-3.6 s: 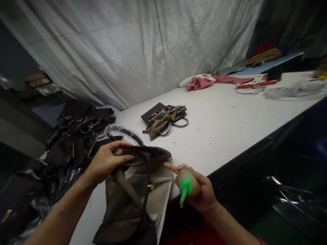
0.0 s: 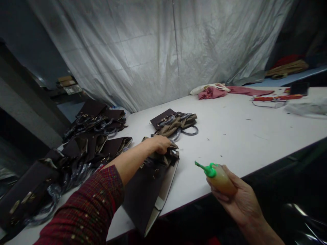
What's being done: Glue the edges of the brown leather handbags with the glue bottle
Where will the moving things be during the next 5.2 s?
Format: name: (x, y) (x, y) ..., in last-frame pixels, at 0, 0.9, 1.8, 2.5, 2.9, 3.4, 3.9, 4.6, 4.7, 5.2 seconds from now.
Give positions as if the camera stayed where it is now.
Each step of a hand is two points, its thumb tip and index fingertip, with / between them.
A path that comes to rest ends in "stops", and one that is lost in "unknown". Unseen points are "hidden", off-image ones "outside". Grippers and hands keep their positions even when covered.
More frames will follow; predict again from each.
brown leather handbag: (151, 184) (147, 197) (147, 198) (148, 198) (149, 198) (149, 196) stops
glue bottle with green nozzle: (220, 180) (197, 167) (193, 176) (194, 185) (188, 205) (188, 207) (187, 205) (184, 223) (185, 218) (180, 232)
left hand: (165, 153)/(167, 151) (164, 163)/(165, 159) stops
right hand: (220, 168)/(215, 168) (195, 163)/(197, 163) (193, 176)/(192, 172) (193, 185)/(190, 179) (192, 202)/(186, 194) (192, 212)/(185, 203) (189, 209)/(184, 201) (187, 219)/(182, 211) (187, 219)/(182, 211) (184, 231)/(177, 221)

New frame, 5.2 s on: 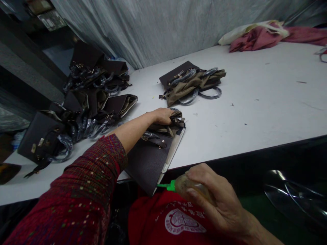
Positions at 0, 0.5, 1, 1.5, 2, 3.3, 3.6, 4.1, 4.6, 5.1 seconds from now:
brown leather handbag: (154, 152) (154, 151) (147, 117) (148, 132) (148, 148) (146, 160) stops
glue bottle with green nozzle: (191, 189) (200, 189) (269, 170) (250, 157) (210, 148) (209, 153) (212, 153) (211, 154) (210, 165) (209, 169)
left hand: (173, 125)/(176, 121) (174, 125)/(176, 120) (156, 72)/(155, 64) (149, 110)/(147, 110) (127, 150)/(131, 147) (120, 185)/(122, 185) (122, 186)/(123, 185) (122, 188)/(124, 187) (121, 186)/(122, 192) unknown
right hand: (195, 188)/(190, 180) (203, 185)/(198, 181) (279, 163)/(274, 156) (255, 151)/(251, 146) (210, 144)/(210, 140) (210, 144)/(209, 147) (211, 145)/(210, 147) (212, 145)/(211, 148) (210, 163)/(206, 158) (210, 169)/(206, 160)

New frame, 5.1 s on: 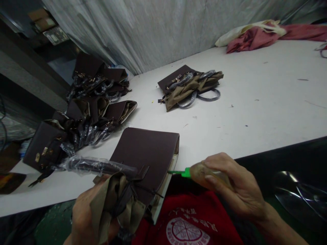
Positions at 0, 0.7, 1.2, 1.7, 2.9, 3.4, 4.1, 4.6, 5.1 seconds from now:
brown leather handbag: (144, 166) (144, 165) (146, 164) (146, 165) (145, 165) (133, 157) (127, 129) (155, 139) (189, 148)
glue bottle with green nozzle: (207, 177) (208, 189) (209, 207) (208, 222) (210, 203) (227, 175) (244, 153) (253, 104) (236, 112)
right hand: (209, 176)/(204, 168) (213, 195)/(206, 186) (212, 211)/(204, 199) (217, 223)/(208, 206) (214, 201)/(207, 188) (233, 165)/(223, 162) (252, 139)/(242, 135) (247, 83)/(225, 85) (218, 88)/(189, 97)

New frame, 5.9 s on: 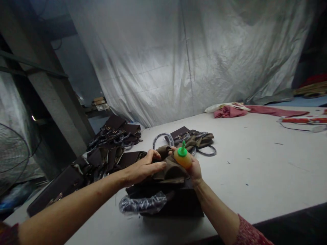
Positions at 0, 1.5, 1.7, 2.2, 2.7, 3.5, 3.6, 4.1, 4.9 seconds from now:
brown leather handbag: (168, 189) (160, 191) (152, 184) (146, 205) (155, 214) (156, 219) stops
glue bottle with green nozzle: (183, 158) hidden (202, 176) (231, 191) (230, 196) (210, 184) (209, 187) (209, 184) (210, 190)
left hand: (163, 167)/(161, 160) (159, 165)/(163, 162) (147, 159)/(154, 157) (156, 167)/(162, 169) (176, 183)/(176, 172) (176, 180)/(172, 182) stops

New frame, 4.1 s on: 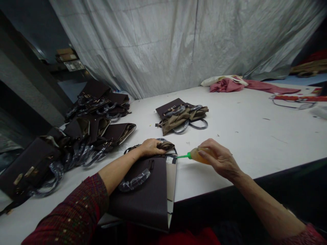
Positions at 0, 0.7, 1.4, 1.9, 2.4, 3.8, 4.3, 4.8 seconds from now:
brown leather handbag: (144, 186) (143, 186) (144, 185) (145, 183) (144, 182) (148, 158) (147, 162) (146, 163)
glue bottle with green nozzle: (202, 156) (203, 161) (204, 186) (204, 187) (205, 195) (204, 183) (204, 172) (203, 168)
left hand: (167, 152)/(164, 152) (166, 153)/(164, 152) (166, 152)/(163, 152) (166, 152)/(162, 152) (166, 151)/(163, 150) (157, 135)/(152, 130) (153, 152)/(150, 148) (153, 156)/(149, 152)
right hand: (200, 150)/(199, 151) (201, 159)/(199, 157) (203, 180)/(199, 177) (206, 191)/(200, 187) (208, 198)/(202, 193) (202, 186)/(196, 180) (202, 165)/(201, 165) (201, 163)/(201, 162)

